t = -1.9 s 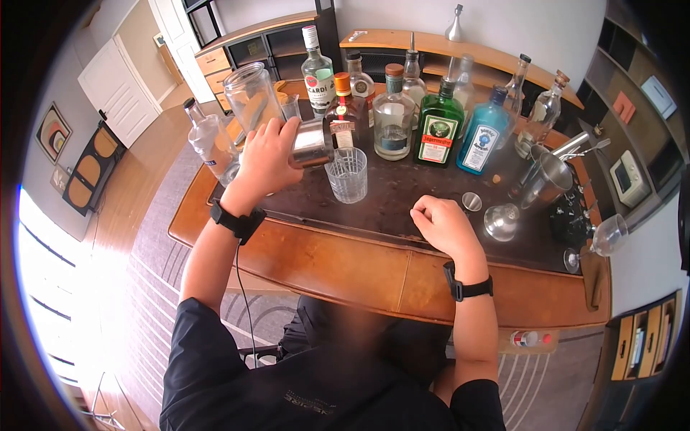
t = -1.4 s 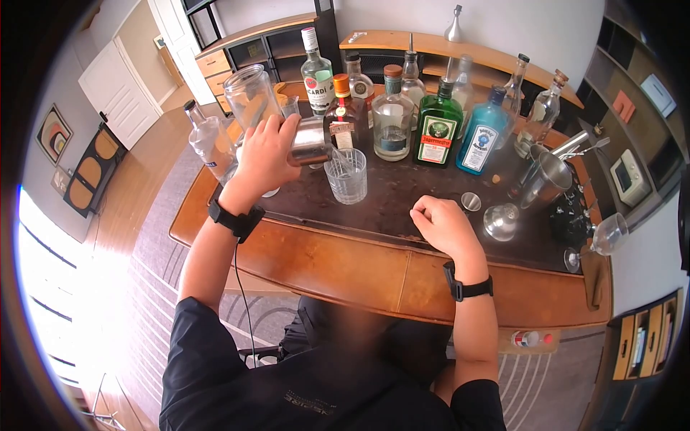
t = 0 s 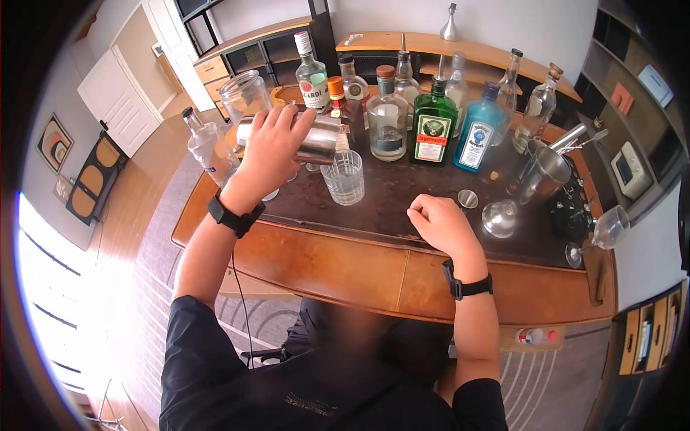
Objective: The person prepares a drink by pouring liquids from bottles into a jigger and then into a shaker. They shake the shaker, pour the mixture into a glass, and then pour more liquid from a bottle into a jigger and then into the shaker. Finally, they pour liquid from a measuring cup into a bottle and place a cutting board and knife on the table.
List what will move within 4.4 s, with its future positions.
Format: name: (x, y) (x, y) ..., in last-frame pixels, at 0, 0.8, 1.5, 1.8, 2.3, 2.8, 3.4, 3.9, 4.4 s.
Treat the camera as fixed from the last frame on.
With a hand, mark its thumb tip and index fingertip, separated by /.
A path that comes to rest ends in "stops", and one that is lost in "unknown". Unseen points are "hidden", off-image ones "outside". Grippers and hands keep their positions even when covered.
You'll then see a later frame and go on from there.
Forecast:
steel shaker tin: (293, 138) (302, 132) (298, 128) (308, 118) (407, 158) (408, 161) stops
left hand: (290, 152)/(313, 111) (297, 144)/(328, 111) (290, 139)/(320, 107) (305, 136)/(302, 90) (427, 182)/(396, 147) (429, 186)/(397, 151) (430, 189)/(403, 155) stops

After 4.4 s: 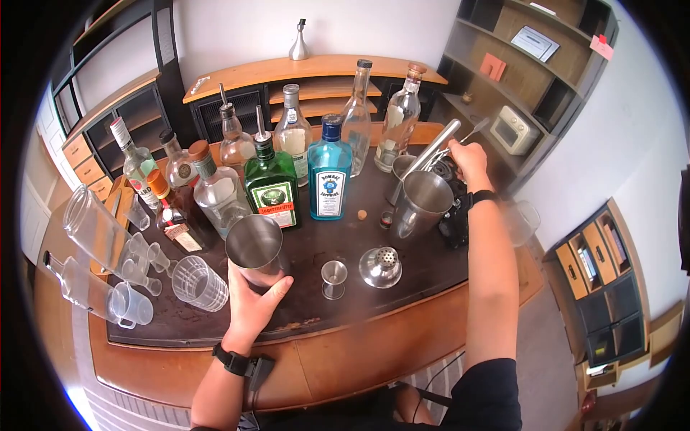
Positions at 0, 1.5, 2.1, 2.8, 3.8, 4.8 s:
steel shaker tin: (259, 253) (259, 254) (264, 253) (264, 270) (264, 253) (263, 264)
bent metal straw: hidden hidden (444, 144) (181, 273) (204, 246) (204, 246)
left hand: (290, 279)/(250, 245) (290, 282)/(251, 243) (290, 283)/(246, 238) (288, 285)/(242, 243) (289, 288)/(234, 243) (214, 291)/(176, 259)
right hand: (454, 139)/(460, 152) (449, 150)/(456, 145) (478, 113)/(475, 109) (185, 251)/(184, 244) (237, 253)/(241, 247) (302, 275)/(308, 285)

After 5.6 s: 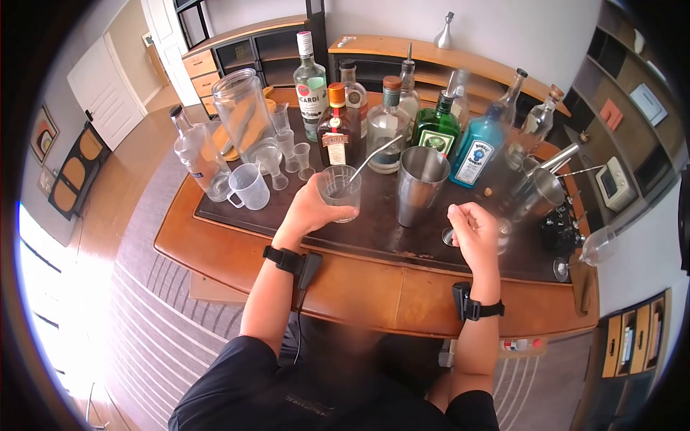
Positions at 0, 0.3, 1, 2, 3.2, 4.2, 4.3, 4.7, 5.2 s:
steel shaker tin: (419, 186) (419, 186) (432, 173) (415, 169) stops
patterned glass tumbler: (340, 194) (339, 186) (390, 193) (406, 214) (408, 219) (406, 216) (399, 211) (330, 170) (322, 189)
left hand: (352, 209)/(328, 176) (355, 201)/(333, 168) (402, 220)/(385, 164) (412, 248)/(402, 190) (413, 254)/(405, 192) (411, 249)/(403, 188) (406, 243)/(396, 184) (348, 188)/(324, 150) (336, 200)/(317, 170)
right hand: (451, 206)/(451, 220) (450, 208)/(449, 220) (408, 190)/(443, 153) (422, 258)/(424, 207) (403, 260)/(409, 212) (402, 260)/(408, 210) (402, 261)/(409, 209) (408, 243)/(411, 226) (416, 231)/(420, 234)

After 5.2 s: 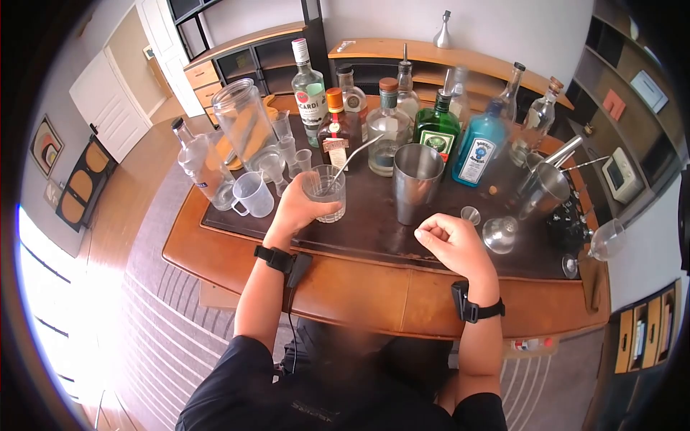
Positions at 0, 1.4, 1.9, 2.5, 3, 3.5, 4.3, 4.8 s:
steel shaker tin: (416, 183) (430, 183) (432, 183) (432, 183) (432, 183) (429, 182) (407, 169) (407, 169)
steel jigger: (469, 218) (469, 218) (469, 218) (422, 234) stops
left hand: (338, 205)/(319, 176) (336, 203)/(306, 168) stops
right hand: (418, 232)/(422, 236) (418, 178)/(456, 140) (446, 200)/(475, 169) (416, 233)/(431, 223) (409, 239)/(433, 225) (420, 187)/(444, 165) (440, 177)/(468, 156) (332, 160)/(344, 168)

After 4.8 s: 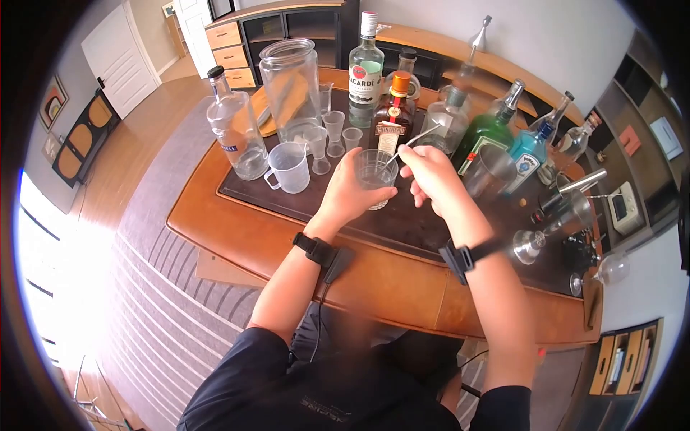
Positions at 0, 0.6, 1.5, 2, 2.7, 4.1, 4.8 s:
patterned glass tumbler: (376, 179) (376, 179) (376, 180) (376, 179) (375, 179) (369, 177) (248, 163)
bent metal straw: (404, 148) (409, 122) (488, 150) (623, 194) (585, 188) hidden hidden
left hand: (392, 194)/(356, 149) (391, 192)/(357, 149) (388, 190)/(362, 149) (384, 189)/(363, 150) (382, 189)/(361, 151) (388, 186)/(353, 143) (265, 167)/(239, 132)
right hand: (400, 147)/(404, 157) (400, 122)/(407, 129) (506, 143)/(495, 144) (641, 186)/(634, 193) (583, 183)/(581, 189) (534, 214)/(526, 218) (458, 238)/(457, 238)

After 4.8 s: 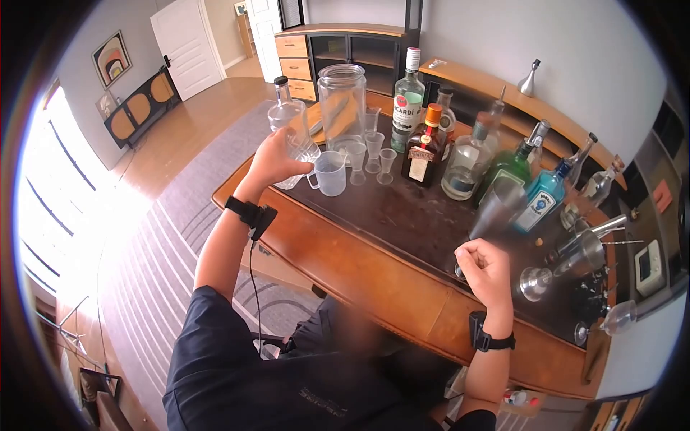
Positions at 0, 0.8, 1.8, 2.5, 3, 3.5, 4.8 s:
patterned glass tumbler: (295, 159) (302, 150) (305, 134) (319, 141) (413, 203) (418, 206) (405, 195)
steel jigger: (460, 272) (460, 272) (460, 272) (460, 272) (460, 272) (460, 272) (466, 256)
left hand: (308, 165)/(293, 133) (307, 171)/(307, 132) (312, 153)/(340, 130) (321, 156)/(344, 125) (423, 213)/(405, 177) (427, 224)/(403, 169) (467, 272)/(473, 242)
right hand: (459, 253)/(459, 255) (454, 258)/(457, 257) (454, 261)/(457, 260) (463, 253)/(464, 259) (509, 239)/(504, 242) (504, 233)/(503, 240) (483, 248)/(493, 230)

